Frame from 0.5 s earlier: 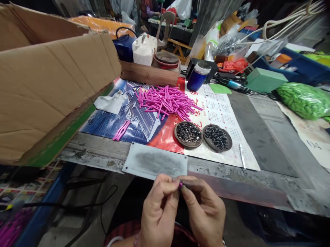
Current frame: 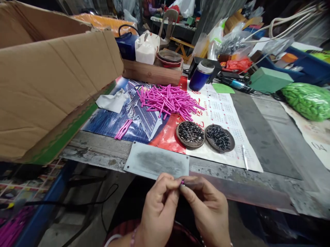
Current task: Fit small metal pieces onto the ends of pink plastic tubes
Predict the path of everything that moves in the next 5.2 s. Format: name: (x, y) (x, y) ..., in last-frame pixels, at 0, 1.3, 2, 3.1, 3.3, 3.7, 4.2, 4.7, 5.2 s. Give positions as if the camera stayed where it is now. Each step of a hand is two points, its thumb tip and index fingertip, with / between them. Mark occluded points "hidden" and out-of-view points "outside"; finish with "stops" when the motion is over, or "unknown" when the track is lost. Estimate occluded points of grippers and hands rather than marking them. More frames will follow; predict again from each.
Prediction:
pink plastic tube: (182, 183) (184, 197) (147, 162) (176, 183) (179, 184) (180, 188) (182, 193) (183, 199) (183, 198)
small metal piece: (184, 183) (186, 199) (149, 162) (177, 186) (180, 187) hidden hidden hidden hidden
left hand: (177, 188)/(184, 193) (181, 198)/(185, 205) (138, 165)/(149, 165) (171, 184)/(176, 186) (175, 190)/(180, 193) (177, 196)/(185, 192) (177, 196)/(183, 195) (178, 203)/(186, 200) (178, 202)/(183, 201)
right hand: (181, 185)/(181, 188) (198, 171)/(203, 173) (217, 177)/(220, 170) (181, 192)/(177, 193) (180, 190)/(177, 193) (184, 184)/(182, 201) (183, 187)/(183, 194) (202, 178)/(191, 178) (188, 189)/(188, 201)

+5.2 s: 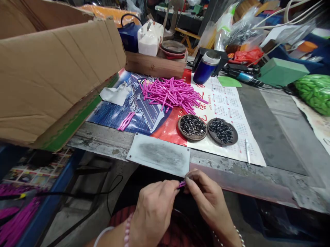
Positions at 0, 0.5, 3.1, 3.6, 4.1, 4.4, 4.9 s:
pink plastic tube: (181, 185) (179, 181) (197, 187) (190, 193) (177, 179) (174, 176) (170, 168)
left hand: (176, 189)/(182, 188) (173, 186)/(181, 183) (193, 211)/(185, 209) (188, 210)/(180, 206) (174, 186)/(176, 190) (171, 177)/(176, 183) (168, 169)/(173, 175)

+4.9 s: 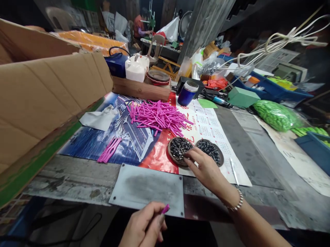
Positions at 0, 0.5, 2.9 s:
pink plastic tube: (166, 209) (165, 207) (183, 234)
left hand: (163, 212)/(169, 217) (164, 210)/(169, 217) (176, 236)/(184, 241)
right hand: (187, 157)/(183, 159) (181, 154)/(181, 156) (191, 240)/(188, 244)

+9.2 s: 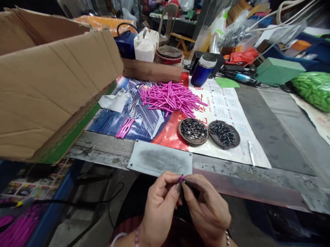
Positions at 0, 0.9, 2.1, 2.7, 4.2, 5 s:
pink plastic tube: (181, 179) (184, 182) (186, 181) (184, 185) (184, 188) (182, 181)
left hand: (180, 182)/(184, 182) (177, 190)/(184, 194) (178, 190)/(187, 192) (176, 194)/(185, 194) (177, 190)/(183, 194) (177, 187)/(183, 188)
right hand: (186, 181)/(183, 181) (183, 183)/(184, 188) (187, 185)/(182, 187) (186, 185)/(181, 191) (185, 173)/(187, 198) (184, 183)/(179, 185)

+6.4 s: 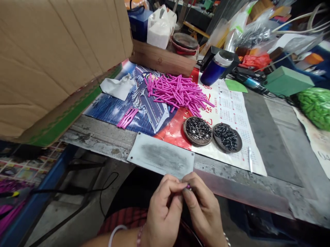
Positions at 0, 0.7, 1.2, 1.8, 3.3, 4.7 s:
pink plastic tube: (188, 187) (185, 184) (185, 184) (185, 185) (181, 184) hidden
left hand: (180, 191)/(189, 194) (179, 189)/(186, 193) (179, 190)/(186, 195) (178, 191)/(185, 193) (175, 189)/(182, 192) (185, 203)/(192, 211)
right hand: (185, 187)/(182, 196) (185, 187)/(184, 193) (188, 189)/(181, 184) (186, 187)/(183, 188) (182, 187)/(179, 185) (196, 195)/(190, 198)

